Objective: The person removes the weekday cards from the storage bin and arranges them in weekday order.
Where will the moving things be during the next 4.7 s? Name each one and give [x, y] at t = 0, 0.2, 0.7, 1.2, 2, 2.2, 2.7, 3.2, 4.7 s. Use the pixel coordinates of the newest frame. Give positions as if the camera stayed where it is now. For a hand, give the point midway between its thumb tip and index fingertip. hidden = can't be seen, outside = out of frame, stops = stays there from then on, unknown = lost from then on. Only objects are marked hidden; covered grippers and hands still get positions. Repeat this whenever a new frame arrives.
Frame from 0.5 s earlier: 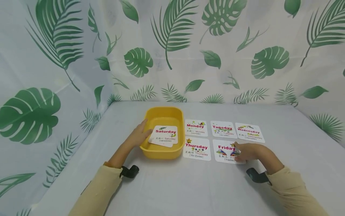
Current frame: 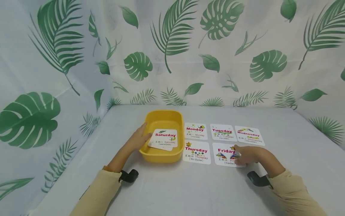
Friday card: [227, 154] [228, 154] [229, 156] [229, 157] [231, 159] [231, 160] [229, 158] stops
right hand: [240, 155] [240, 156] [240, 157] [241, 157] [240, 159] [240, 160] [238, 153] [193, 127] [175, 139]

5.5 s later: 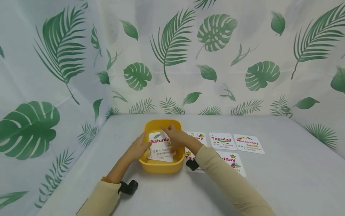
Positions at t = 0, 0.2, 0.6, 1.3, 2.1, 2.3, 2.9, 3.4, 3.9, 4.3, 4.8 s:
Saturday card: [161, 144] [160, 139] [163, 133] [204, 131] [260, 155] [259, 158] [260, 164] stops
right hand: [171, 139] [171, 134] [173, 129] [219, 129] [270, 146] [270, 148] [275, 161] [271, 164] stops

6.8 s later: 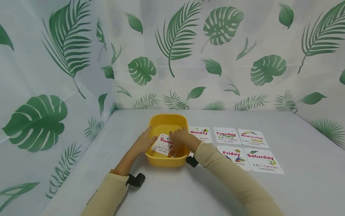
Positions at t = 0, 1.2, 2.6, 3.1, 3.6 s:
Sunday card: [164, 145] [165, 129] [240, 183] [240, 189] [236, 188]
right hand: [175, 143] [175, 124] [250, 172] [250, 184] [248, 186]

